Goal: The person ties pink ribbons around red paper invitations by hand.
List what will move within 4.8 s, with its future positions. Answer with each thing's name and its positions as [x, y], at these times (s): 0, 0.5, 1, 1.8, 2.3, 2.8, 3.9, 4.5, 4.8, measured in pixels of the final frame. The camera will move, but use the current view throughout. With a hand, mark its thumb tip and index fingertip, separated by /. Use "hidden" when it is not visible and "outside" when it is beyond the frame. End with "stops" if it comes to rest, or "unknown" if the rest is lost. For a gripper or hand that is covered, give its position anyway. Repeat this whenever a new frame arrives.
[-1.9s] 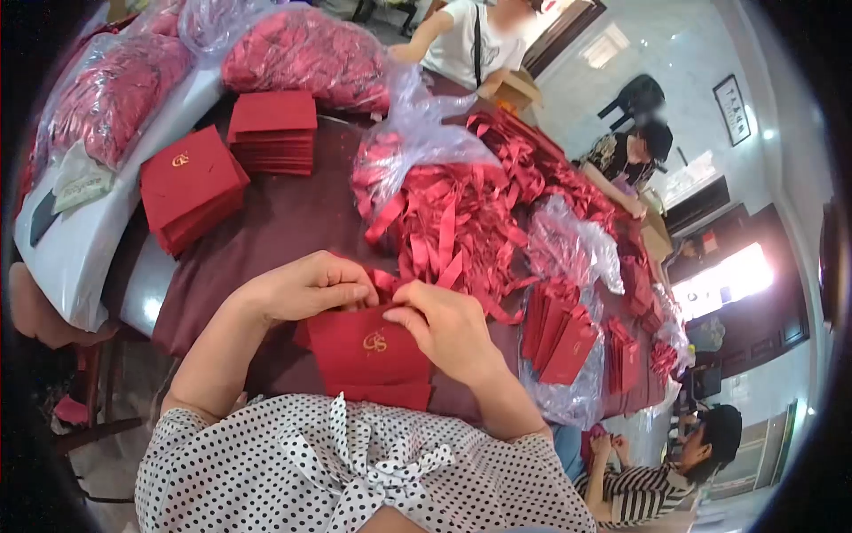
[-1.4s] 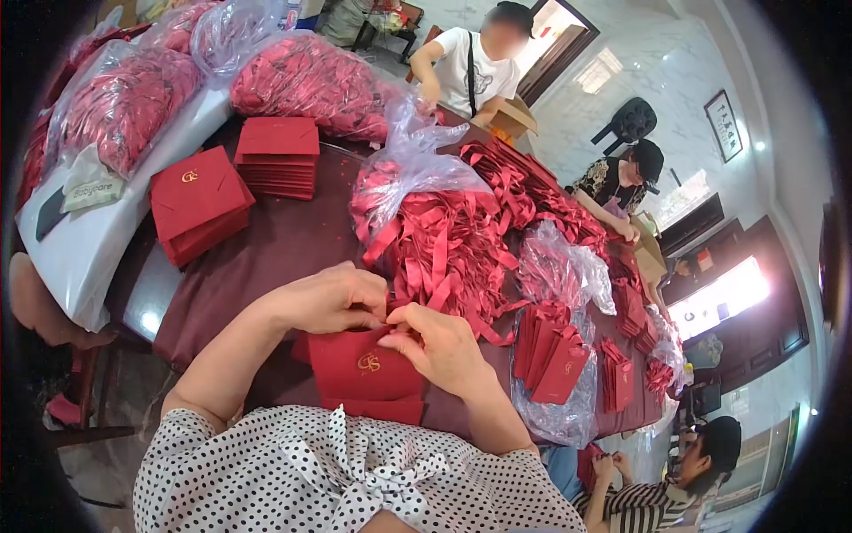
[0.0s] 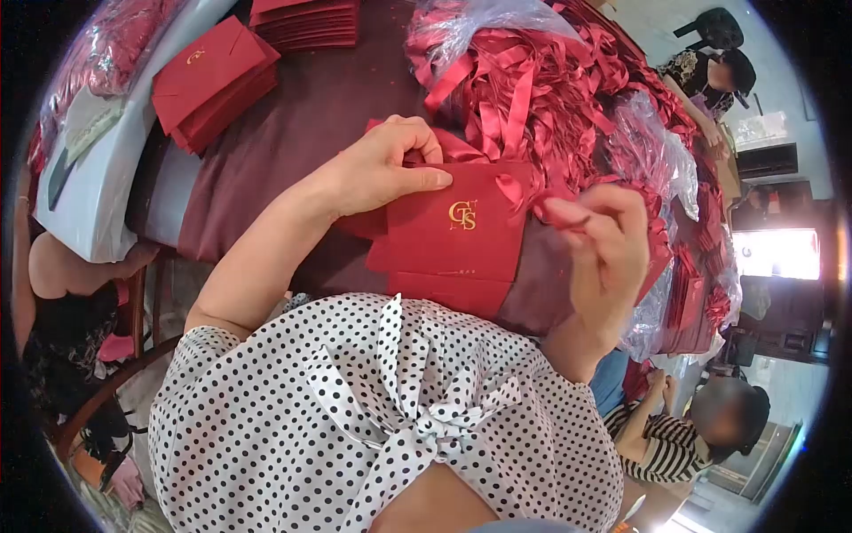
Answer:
red paper bag with gold logo: [457, 228] [448, 236] [446, 239] [430, 239] [429, 234] [423, 247] [455, 240] [570, 214] [663, 281]
pink satin ribbon: [535, 203] [470, 227] [473, 229] [465, 171] [451, 176] [457, 204] [462, 212] [593, 198] [681, 258]
left hand: [444, 185]/[424, 171] [437, 181]/[418, 187] [444, 176]/[422, 191] [435, 179]/[415, 172] [436, 193]/[426, 194] [424, 212]/[420, 208] [485, 166]/[472, 181] [404, 84]/[429, 89] [437, 112]/[442, 121]
right hand: [562, 223]/[561, 195] [472, 189]/[465, 181] [456, 199]/[458, 196] [436, 208]/[447, 212] [422, 215]/[449, 184] [425, 236]/[450, 204] [446, 268]/[467, 252] [595, 251]/[630, 260] [703, 267]/[699, 282]

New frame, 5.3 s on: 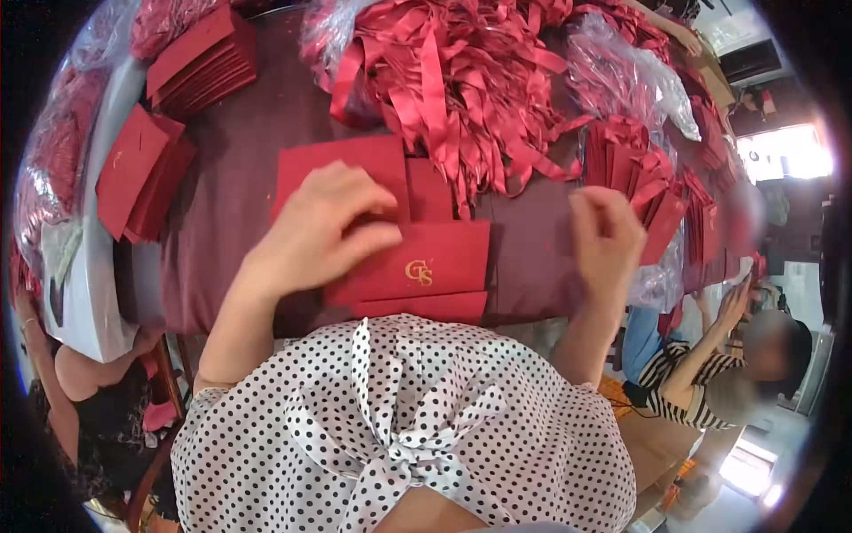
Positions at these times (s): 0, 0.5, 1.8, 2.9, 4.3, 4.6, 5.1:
red paper bag with gold logo: [415, 270] [408, 267] [387, 248] [369, 268] [367, 201] [378, 200] [382, 197]
pink satin ribbon: [459, 187] [442, 151] [384, 188] [357, 204] [462, 146] [493, 162] [327, 176]
left hand: [383, 231]/[381, 208] [368, 237]/[364, 225] [368, 210]/[358, 200] [350, 225]/[354, 214] [314, 174]/[291, 160] [327, 176]/[312, 160] [332, 166]/[311, 178]
right hand: [575, 197]/[582, 193] [453, 174]/[439, 160] [404, 207]/[399, 202] [362, 243]/[360, 221] [590, 182]/[610, 179] [617, 201]/[646, 208] [342, 249]/[342, 245]

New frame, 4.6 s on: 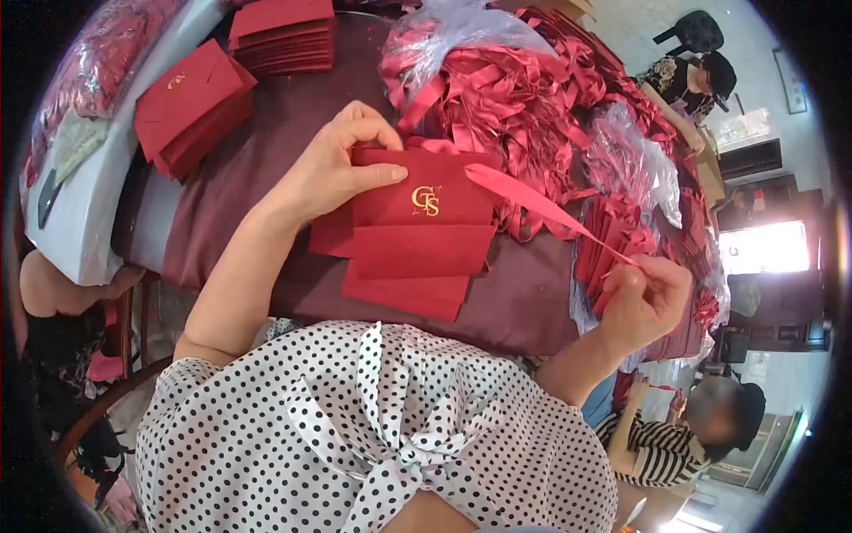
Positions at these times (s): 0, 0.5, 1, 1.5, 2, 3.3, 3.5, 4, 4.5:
red paper bag with gold logo: [421, 213] [421, 208] [422, 223] [418, 236] [409, 231] [458, 306] [581, 264] [433, 286] [425, 240]
pink satin ribbon: [539, 204] [477, 175] [447, 212] [460, 205] [455, 170] [463, 268] [610, 145] [498, 203] hidden
left hand: [400, 177]/[392, 159] [411, 170]/[385, 174] [406, 155]/[406, 165] [418, 168]/[401, 178] [415, 174]/[400, 174] [454, 225]/[450, 221] [453, 156]/[460, 155] [464, 217]/[465, 198] [428, 174]/[413, 172]
right hand: [619, 251]/[638, 259] [432, 232]/[436, 229] [467, 164]/[454, 162] [425, 195]/[436, 196] [419, 197]/[431, 195] [445, 340]/[470, 320] [708, 284]/[670, 234] [510, 218]/[481, 220] [594, 222]/[592, 222]

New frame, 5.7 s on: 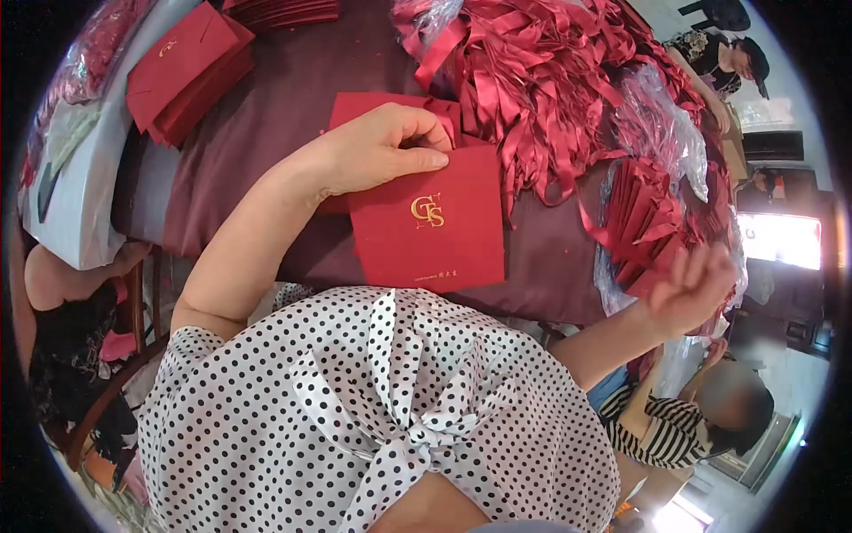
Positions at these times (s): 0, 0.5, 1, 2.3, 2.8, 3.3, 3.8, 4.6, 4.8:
red paper bag with gold logo: [427, 220] [424, 222] [429, 230] [428, 235] [448, 223] [450, 220] [446, 217] [439, 217] [446, 240]
pink satin ribbon: [595, 227] [486, 194] [461, 143] [476, 178] [587, 253] [574, 190] [510, 189] [525, 148] [482, 165]
left hand: [444, 161]/[437, 165] [444, 168]/[435, 164] [445, 169]/[435, 172] [423, 191]/[412, 172] [431, 175]/[401, 160] [438, 172]/[407, 159] [440, 136]/[432, 151] [447, 148]/[430, 141] [461, 182]/[439, 170]
right hand: [721, 275]/[722, 265] [468, 190]/[476, 185] [459, 183]/[469, 165] [481, 205]/[491, 179] [626, 369]/[640, 342] [623, 230]/[639, 213] [467, 179]/[471, 173] [451, 173]/[468, 177] [446, 195]/[466, 157]

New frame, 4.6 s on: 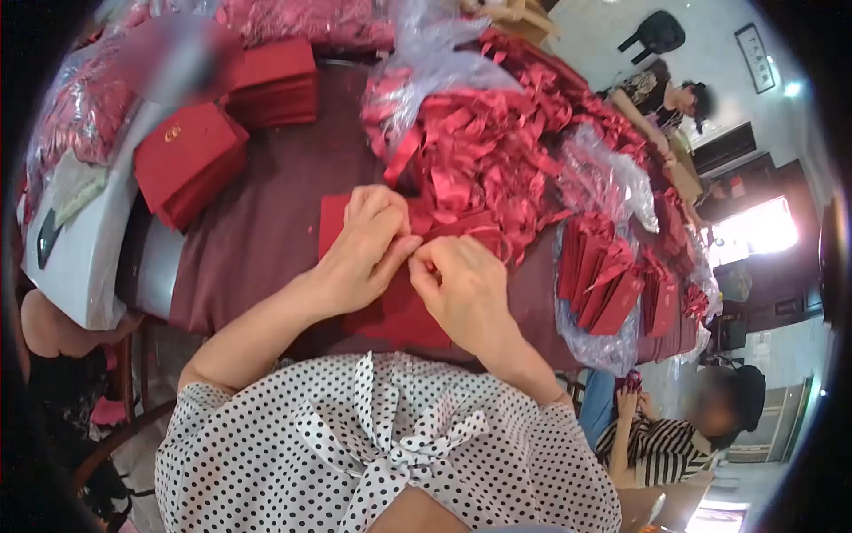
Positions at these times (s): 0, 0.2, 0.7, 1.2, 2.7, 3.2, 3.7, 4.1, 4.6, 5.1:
red paper bag with gold logo: [413, 296] [420, 312] [413, 330] [427, 328] [628, 313] [599, 264] [607, 287] stops
red paper bag with gold logo: [343, 233] [343, 233] [343, 233] [343, 233] [343, 233] [343, 233] [343, 233] [376, 262] [379, 273] [377, 281]
pink satin ribbon: [473, 235] [442, 252] [422, 279] [403, 311] hidden hidden hidden hidden hidden hidden
pink satin ribbon: hidden hidden hidden hidden hidden hidden [468, 261] [466, 259] [471, 254] [486, 310]
stack of red ribboned paper bags: [592, 272] [592, 272] [592, 272] [592, 272] [595, 277] [587, 245] [588, 252] stops
left hand: [414, 242]/[401, 238] [426, 267]/[409, 260] [393, 307]/[392, 302] [400, 276]/[396, 268] [394, 212]/[398, 221] [384, 222]/[381, 231] [379, 251]/[374, 238] [372, 231]/[374, 201] [377, 245]/[370, 220] [382, 241]/[374, 226]
right hand: [418, 260]/[431, 263] [416, 278]/[429, 247] [409, 316]/[420, 300] [409, 358]/[416, 347] [595, 311]/[653, 309] [564, 277]/[622, 264] [595, 282]/[641, 271] [462, 234]/[456, 224] [465, 236]/[456, 226] [582, 265]/[582, 270]

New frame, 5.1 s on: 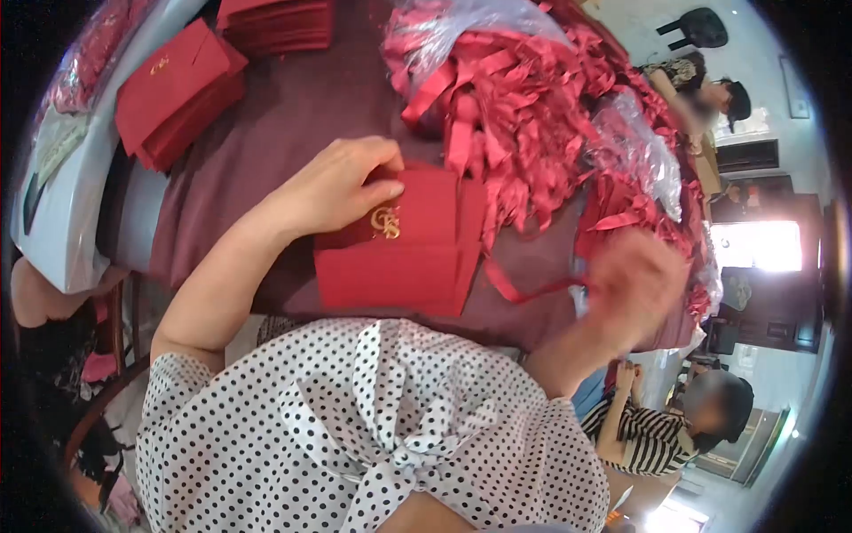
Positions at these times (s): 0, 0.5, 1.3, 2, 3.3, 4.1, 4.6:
red paper bag with gold logo: [387, 240] [390, 248] [406, 264] [389, 258] [408, 240] [413, 242] [413, 245]
pink satin ribbon: [519, 293] [455, 216] [431, 193] [408, 171] [440, 216] [445, 248] [429, 247]
left hand: [396, 189]/[388, 171] [397, 200]/[386, 193] [391, 236]/[390, 230] [360, 125]/[367, 113] [403, 151]/[400, 168] [404, 162]/[394, 177] [408, 180]/[386, 178]
right hand: [632, 258]/[632, 264] [434, 206]/[437, 197] [423, 246]/[436, 224] [440, 234]/[452, 211] [400, 212]/[413, 202] [427, 197]/[432, 187] [418, 198]/[424, 195]

